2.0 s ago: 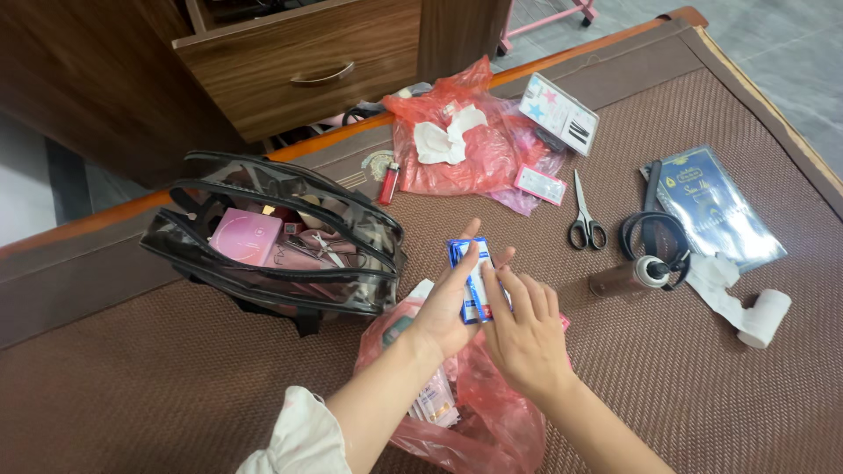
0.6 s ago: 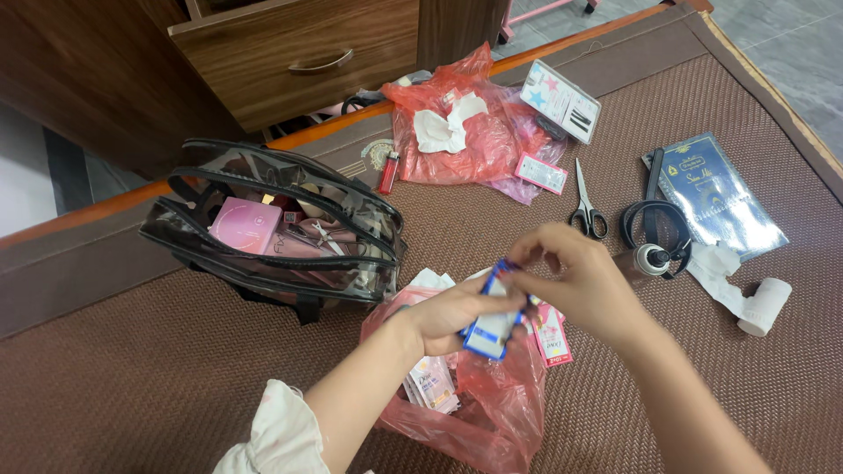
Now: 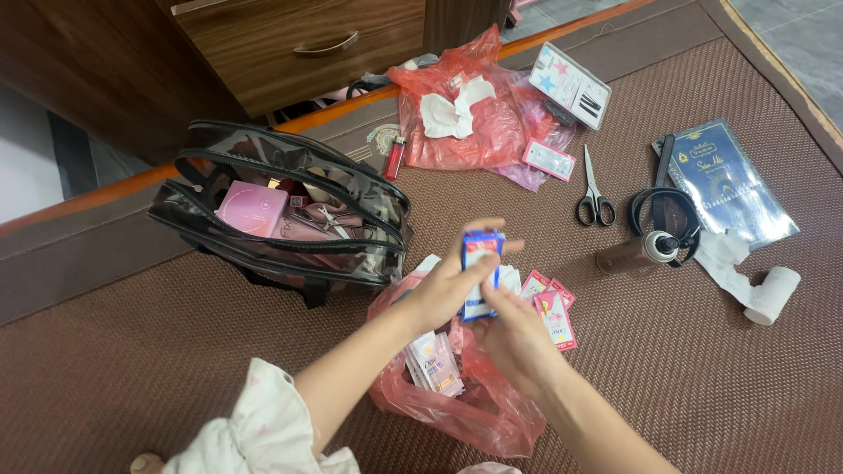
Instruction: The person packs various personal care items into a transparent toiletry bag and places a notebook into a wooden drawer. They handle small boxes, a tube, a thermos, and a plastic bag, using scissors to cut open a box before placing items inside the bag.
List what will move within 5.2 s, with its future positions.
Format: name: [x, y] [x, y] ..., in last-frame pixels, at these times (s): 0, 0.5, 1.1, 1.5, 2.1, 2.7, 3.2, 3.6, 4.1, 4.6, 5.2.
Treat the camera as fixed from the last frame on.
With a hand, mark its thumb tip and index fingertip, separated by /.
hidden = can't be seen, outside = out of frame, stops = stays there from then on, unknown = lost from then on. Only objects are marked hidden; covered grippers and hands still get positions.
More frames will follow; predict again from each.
stack of blue sachets: [481, 274] [490, 352] [479, 362] [467, 346] [475, 369] stops
stack of pink sachets: [552, 311] [552, 311] [552, 311] [552, 311] [561, 305] [556, 302] [553, 292] [545, 289] [547, 269] [569, 283] [507, 379]
red plastic bag with sachets: [461, 382] [467, 382] [464, 372] [468, 370] [480, 370] [491, 383] [486, 381] [483, 379] [483, 384] [477, 375] [474, 381]
left hand: [490, 256]/[500, 225] [458, 322]/[463, 327] [437, 381]/[441, 378] [427, 380]/[434, 375] [436, 380]/[446, 375] [495, 341]/[504, 330] [489, 334]/[496, 324] [480, 335]/[489, 328] [478, 331]/[487, 323] [471, 338]/[478, 333] [485, 331]/[525, 310]
right hand: [488, 276]/[465, 282] [490, 353]/[487, 347] [482, 369]/[474, 369] [469, 351]/[488, 363] [545, 313]/[588, 300] [549, 291]/[550, 297] [521, 303]/[573, 292] [517, 301]/[566, 285] [546, 283]/[553, 270] [573, 275]/[559, 268] [507, 380]/[495, 364]

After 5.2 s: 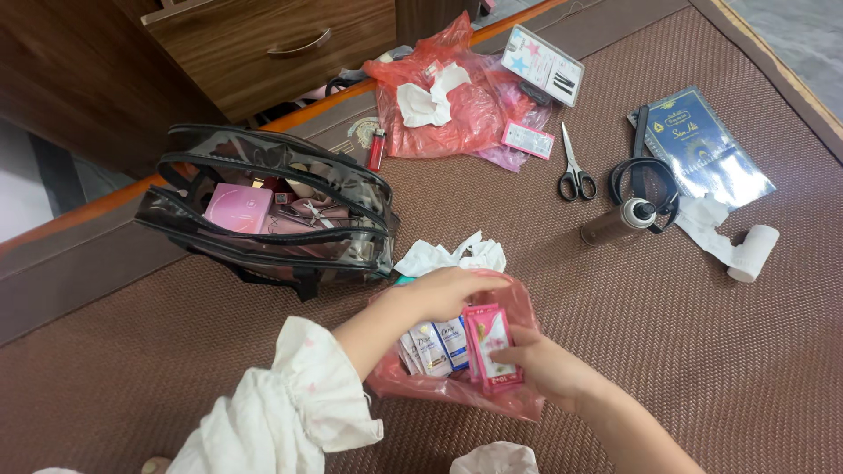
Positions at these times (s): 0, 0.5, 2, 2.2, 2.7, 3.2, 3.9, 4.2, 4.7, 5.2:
stack of pink sachets: [491, 348] [499, 349] [485, 322] [484, 317] [484, 317] [484, 317] hidden hidden hidden hidden
red plastic bag with sachets: [461, 353] [466, 338] [479, 336] [474, 327] [480, 337] [485, 335] [549, 261] [546, 249] [519, 249] [511, 211]
left hand: [472, 309]/[509, 284] [492, 301]/[493, 298] [439, 362]/[430, 353] [394, 375]/[396, 355] [436, 393]/[476, 351] [368, 331]/[393, 313] [585, 233]/[641, 163] [589, 242]/[657, 175] [539, 180]/[536, 131] [519, 128]/[531, 132]
right hand: [496, 353]/[485, 340] [513, 359]/[518, 347] [488, 356]/[504, 306] [515, 374]/[492, 328] [506, 344]/[503, 319] [635, 308]/[629, 280] [690, 148]/[655, 136] [593, 188]/[573, 170] [566, 203]/[571, 170] [584, 160]/[596, 107]

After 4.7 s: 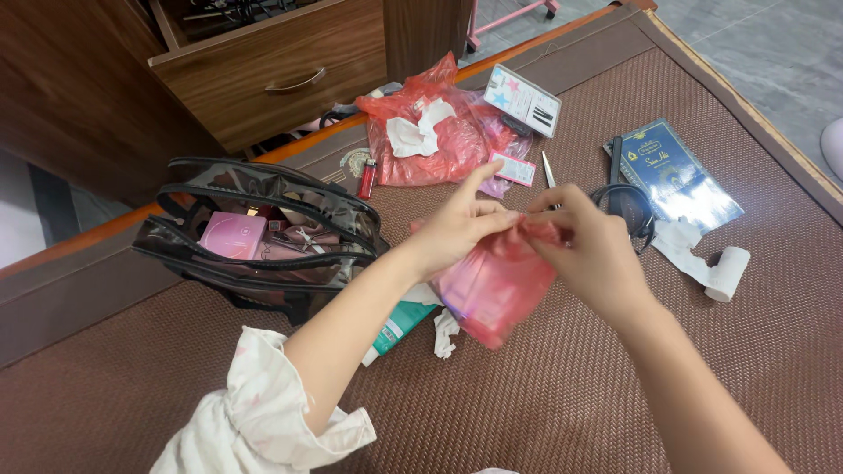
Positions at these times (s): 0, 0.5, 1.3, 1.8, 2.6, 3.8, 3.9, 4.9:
red plastic bag with sachets: [495, 279] [486, 245] [506, 285] [514, 284] [506, 284] stops
left hand: [510, 215]/[507, 171] [491, 168]/[502, 171] [473, 208]/[479, 211] [515, 281]/[517, 249] [516, 303]/[493, 240] [495, 273]/[491, 257] [493, 265]/[492, 252] [495, 286]/[499, 255]
right hand: [536, 236]/[537, 206] [545, 199]/[550, 154] [612, 230]/[610, 207] [516, 278]/[516, 253] [501, 251]/[514, 260] [503, 282]/[513, 244] [505, 279]/[515, 258] [521, 294]/[527, 261]

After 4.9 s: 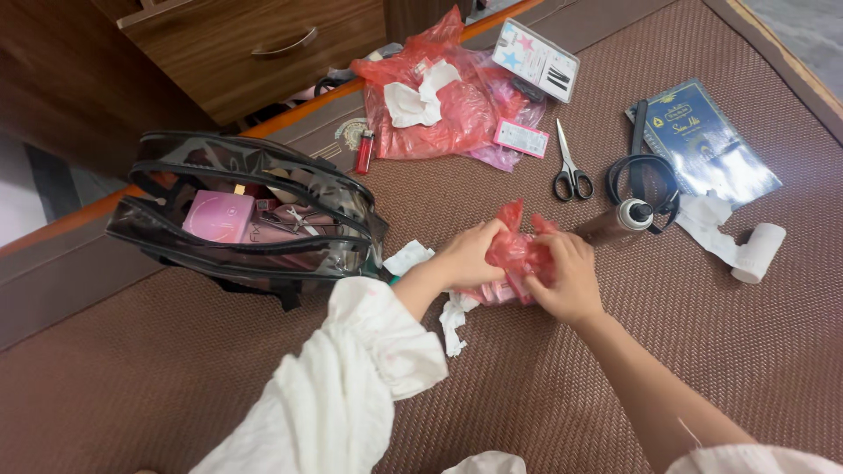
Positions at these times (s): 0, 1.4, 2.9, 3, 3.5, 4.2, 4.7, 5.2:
red plastic bag with sachets: [511, 263] [510, 273] [568, 246] stops
crumpled white tissue: [448, 305] [452, 302] [621, 187] [614, 190] [643, 116] [369, 135] [377, 115] [385, 95]
teal tube with white cap: [393, 280] hidden [458, 242] [465, 238] [458, 226] stops
silver spray can: [615, 222] [615, 222] hidden hidden [600, 162] [276, 72] [299, 93] [289, 93]
transparent black-trimmed toiletry bag: [250, 216] [250, 216] [250, 216] [250, 216] [250, 216] [250, 216] [285, 188] [291, 154]
left hand: [501, 268]/[507, 234] [449, 265]/[444, 223] [473, 243]/[442, 185] [480, 238]/[448, 180] [607, 203]/[593, 135] [272, 66]/[298, 61] [254, 96]/[309, 67] [255, 97]/[268, 89]
right hand: [529, 277]/[537, 242] [533, 269]/[535, 255] [603, 184]/[628, 172] [603, 190]/[609, 190] [636, 95]/[652, 109] [345, 128]/[361, 115] [360, 145]/[382, 140] [373, 88]/[379, 84]

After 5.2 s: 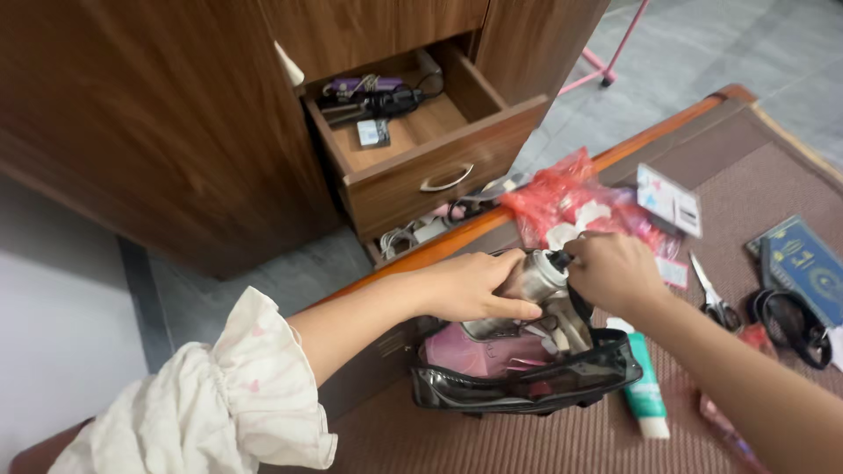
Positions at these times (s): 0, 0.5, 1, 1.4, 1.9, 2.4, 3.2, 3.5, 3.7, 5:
red plastic bag with sachets: [735, 415] [735, 415] [735, 415] [735, 415] [735, 415] [735, 415] [748, 414] [682, 326] [689, 340] [711, 338]
crumpled white tissue: [602, 282] [602, 261] [634, 255] [687, 209] [680, 267] [690, 303] outside [833, 457] [753, 404] [841, 385]
silver spray can: [524, 287] [512, 278] [516, 307] [507, 304] [513, 321] stops
transparent black-trimmed toiletry bag: [524, 342] [532, 301] [546, 309] stops
single pink sachet: [670, 271] [670, 271] [670, 271] [670, 271] [670, 271] [661, 272] hidden hidden hidden outside
left hand: [536, 314]/[507, 285] [501, 306]/[500, 278] [496, 327]/[531, 288] [495, 313]/[505, 272] [525, 278]/[516, 273] [663, 277]/[657, 269] [767, 399]/[757, 393] [679, 311]/[670, 310] [702, 348]/[697, 342] [684, 270]/[679, 272]
right hand: [576, 268]/[572, 259] [580, 268]/[585, 251] [626, 262]/[623, 245] [703, 185]/[692, 177] [681, 254]/[667, 244] [667, 283]/[674, 266] [781, 446]/[766, 414] [814, 425]/[806, 405] [749, 385]/[735, 365] [830, 375]/[821, 360]

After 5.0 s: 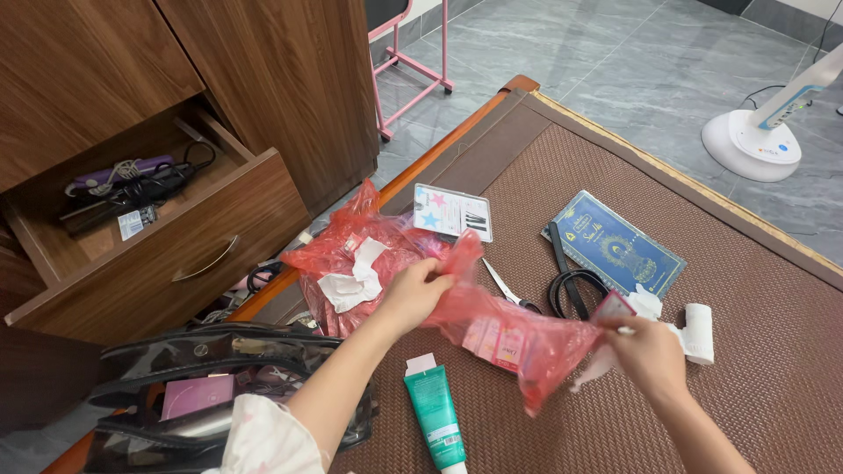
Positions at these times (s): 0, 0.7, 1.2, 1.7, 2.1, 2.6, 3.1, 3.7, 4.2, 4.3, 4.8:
red plastic bag with sachets: [507, 332] [486, 357] [484, 342] [481, 340] [503, 345] [491, 354] [484, 348] [483, 361] [492, 353] [496, 356] [472, 352]
crumpled white tissue: [613, 345] [530, 358] [570, 328] [598, 311] stops
single pink sachet: [611, 311] [505, 324] [471, 332] hidden hidden hidden hidden hidden hidden hidden hidden
left hand: [451, 279]/[451, 280] [433, 363]/[450, 369] [421, 348]/[431, 350] [455, 318]/[451, 310] [482, 344]/[514, 302] [494, 343]/[507, 280] [464, 312]/[470, 294] [489, 325]/[504, 307] [445, 307]/[445, 303] [478, 317]/[472, 299] [485, 335]/[476, 319]
right hand: [609, 335]/[604, 321] [517, 344]/[502, 335] [588, 302]/[573, 296] [550, 387]/[512, 369] [540, 312]/[533, 314] [495, 301]/[472, 304] [512, 311]/[497, 302] [505, 325]/[504, 312] [544, 354]/[547, 332] [513, 366]/[530, 309] [488, 370]/[487, 328]

